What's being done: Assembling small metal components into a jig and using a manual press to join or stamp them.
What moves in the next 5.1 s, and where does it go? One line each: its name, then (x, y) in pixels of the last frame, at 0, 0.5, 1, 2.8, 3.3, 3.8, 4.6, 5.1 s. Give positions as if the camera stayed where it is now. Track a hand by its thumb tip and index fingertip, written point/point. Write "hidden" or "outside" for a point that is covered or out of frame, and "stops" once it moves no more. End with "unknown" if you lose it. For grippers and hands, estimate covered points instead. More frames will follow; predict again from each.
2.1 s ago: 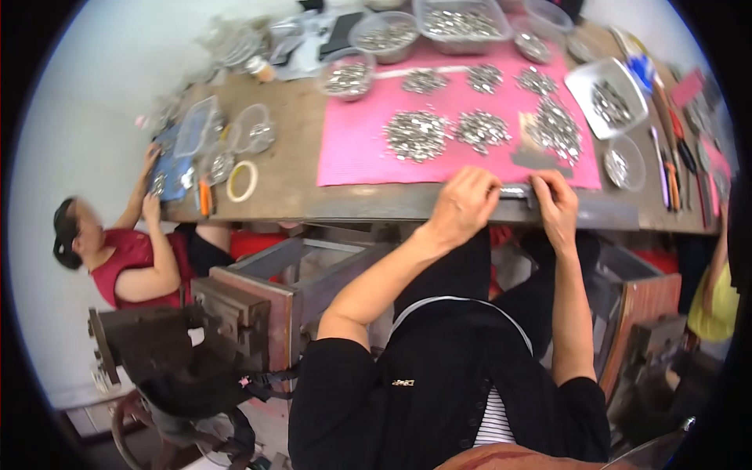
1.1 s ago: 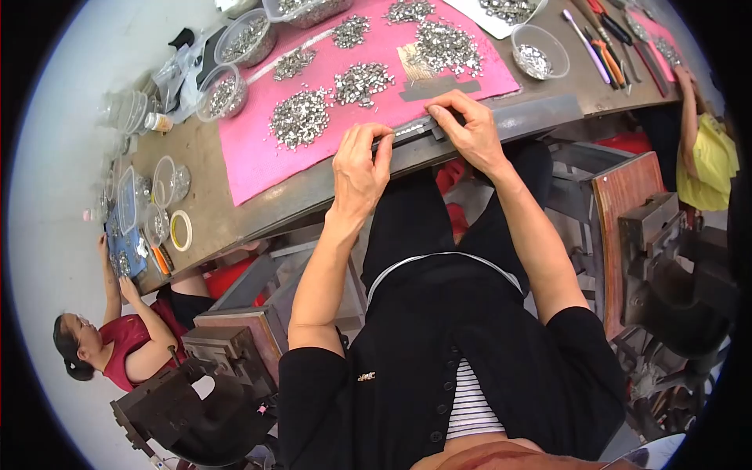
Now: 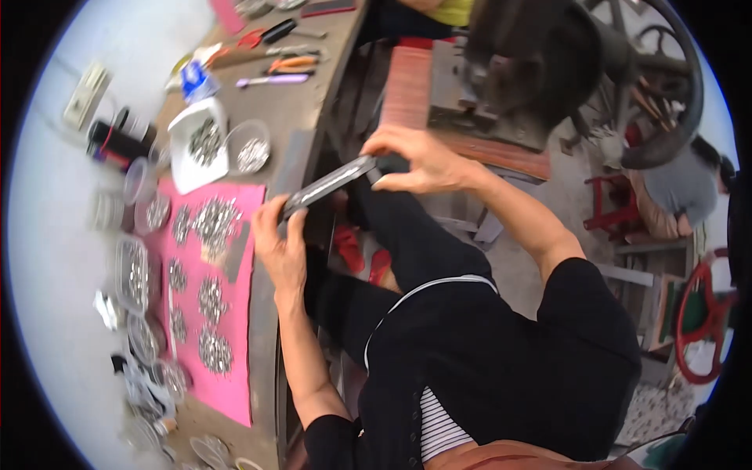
hinged steel jig: (329, 184) (463, 84) (474, 79) (474, 79) (493, 89) (388, 139) (272, 305) (263, 297)
black iron press handwheel: (640, 85) (640, 85) (640, 85) (656, 100) hidden hidden hidden hidden
left hand: (301, 211)/(289, 199) (443, 69)/(442, 52) (462, 78)/(451, 62) (432, 56)/(435, 39) (479, 86)/(471, 62) (399, 145)/(378, 142) (288, 306)/(271, 314) (279, 302)/(262, 310)
right hand: (380, 184)/(369, 155) (470, 129)/(493, 117) (679, 174)/(698, 186) (681, 134)/(690, 139) unknown

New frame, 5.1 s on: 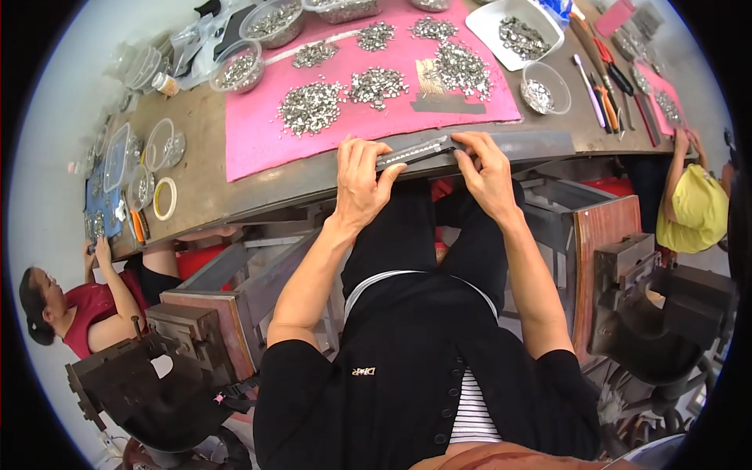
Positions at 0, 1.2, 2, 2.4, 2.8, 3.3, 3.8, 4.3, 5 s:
hinged steel jig: (415, 153) (426, 148) (401, 152) (408, 154) (454, 213) (448, 255) (452, 266) stops
purple and white toothbrush: (589, 89) (589, 89) (586, 85) (595, 87) (475, 149) (425, 148) (407, 155) (428, 146) (363, 210)
left hand: (401, 167)/(386, 151) (413, 166)/(403, 145) (393, 165)/(387, 143) (400, 163)/(395, 145) (443, 227)/(444, 210) (446, 264)/(449, 251) (451, 275)/(454, 260) stops
right hand: (460, 153)/(457, 136) (469, 147)/(468, 136) (586, 102)/(586, 95) (596, 104)/(596, 102) (495, 171)/(494, 155) (435, 179)/(432, 156) (414, 188)/(417, 170) (434, 173)/(432, 151) (396, 219)/(378, 202)

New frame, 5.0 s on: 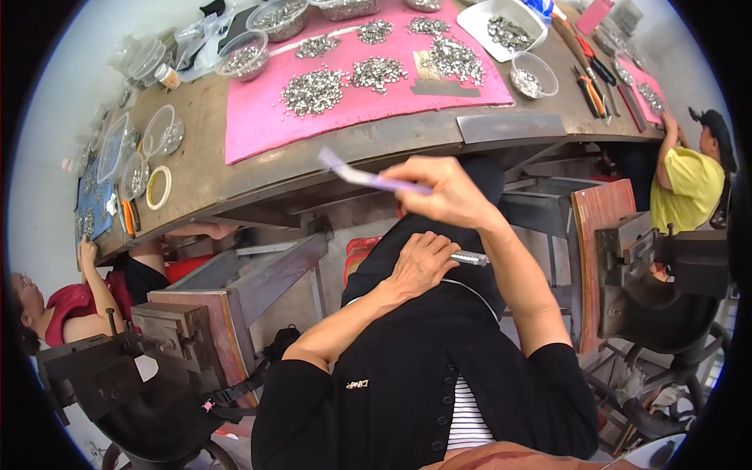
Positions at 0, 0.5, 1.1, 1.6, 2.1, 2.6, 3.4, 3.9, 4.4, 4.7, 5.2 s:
hinged steel jig: (459, 256) (461, 254) (462, 253) (455, 253) (457, 242) (459, 230) (428, 86) (418, 92) (405, 93) (399, 102) (423, 96)
purple and white toothbrush: (371, 180) (355, 190) (422, 129) (361, 199) (321, 217) (416, 131) (567, 84) stops
left hand: (453, 264)/(456, 247) (453, 264)/(457, 247) (452, 263)/(454, 246) (451, 262)/(454, 246) (452, 261)/(453, 245) (438, 243)/(437, 229) (401, 122)/(398, 105) (403, 128)/(406, 105) (314, 149)/(300, 126) (301, 154)/(319, 156) (384, 138)/(374, 108)
right hand: (403, 194)/(385, 177) (397, 202)/(375, 188) (440, 152)/(433, 131) (394, 215)/(377, 198) (363, 225)/(344, 209) (442, 159)/(430, 135) (434, 130)/(433, 95) (431, 131)/(435, 96) (431, 132)/(434, 102) (431, 131)/(435, 103) (422, 114)/(419, 106)

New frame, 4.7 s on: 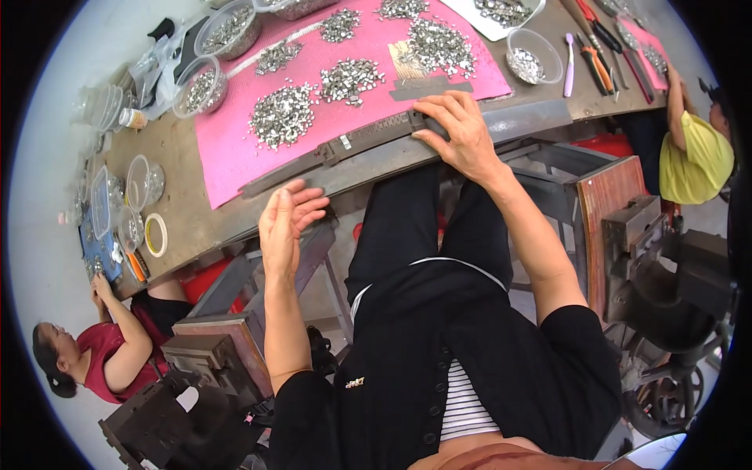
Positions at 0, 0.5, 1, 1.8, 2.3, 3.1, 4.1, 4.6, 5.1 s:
hinged steel jig: (371, 136) (394, 129) stops
left hand: (282, 189)/(302, 181) (367, 152)/(349, 124) (435, 88)/(429, 56) (433, 81)/(432, 76) (432, 82)/(430, 77) (420, 83)/(419, 81) (359, 115)/(369, 100) (352, 120)/(362, 101) (318, 129)/(323, 111)
right hand: (418, 135)/(418, 104) (404, 118)/(400, 112) (457, 83)/(449, 62) (462, 83)/(460, 76) (451, 84)/(454, 79) (452, 83)/(454, 79) (406, 127)/(400, 120) (459, 82)/(460, 78) (394, 129)/(393, 120)

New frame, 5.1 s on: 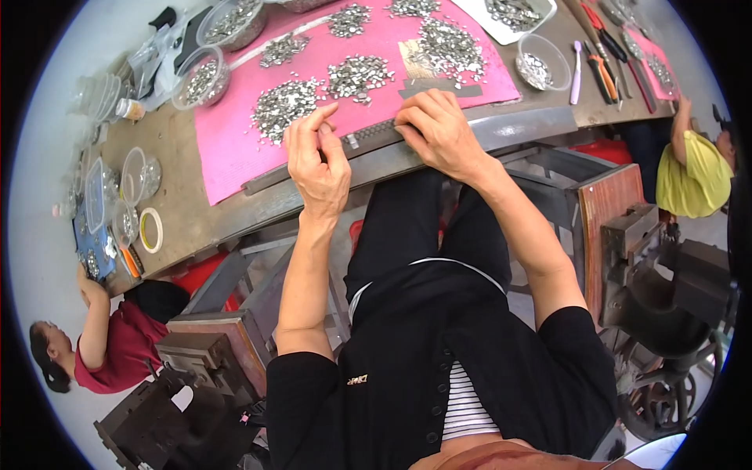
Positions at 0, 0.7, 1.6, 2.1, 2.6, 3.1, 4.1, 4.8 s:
left hand: (326, 125)/(333, 107) (377, 143)/(352, 112) (322, 121)/(322, 114) (316, 129)/(314, 123) (360, 142)/(357, 135) (313, 124)/(309, 118) (358, 133)/(356, 128) (323, 117)/(322, 110)
right hand: (402, 128)/(403, 120) (394, 111)/(382, 97) (342, 118)/(342, 112) (354, 113)/(355, 109) (380, 134)/(376, 128) (342, 102)/(336, 99) (391, 129)/(388, 122) (346, 97)/(340, 92)

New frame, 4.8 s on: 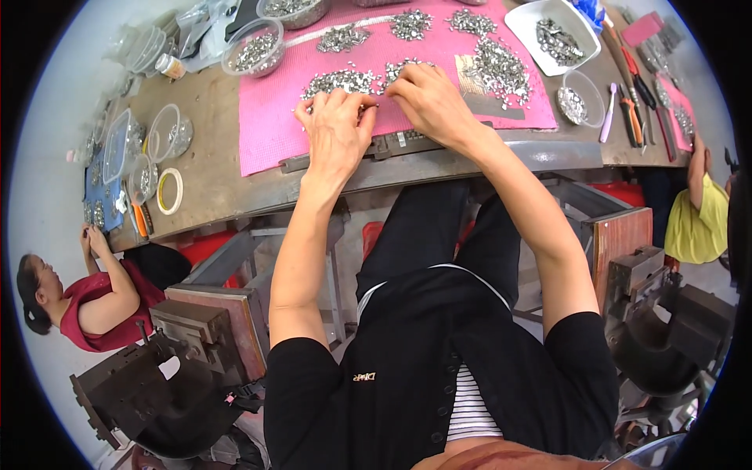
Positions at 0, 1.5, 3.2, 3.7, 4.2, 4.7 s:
left hand: (371, 111)/(371, 105) (366, 116)/(362, 109) (365, 115)/(364, 113) (389, 120)/(389, 115) (428, 134)/(429, 128) (437, 129)/(429, 117)
right hand: (397, 97)/(392, 91) (378, 108)/(378, 102) (409, 105)/(405, 100) (417, 92)/(420, 89) (442, 131)/(444, 125) (514, 105)/(512, 93)

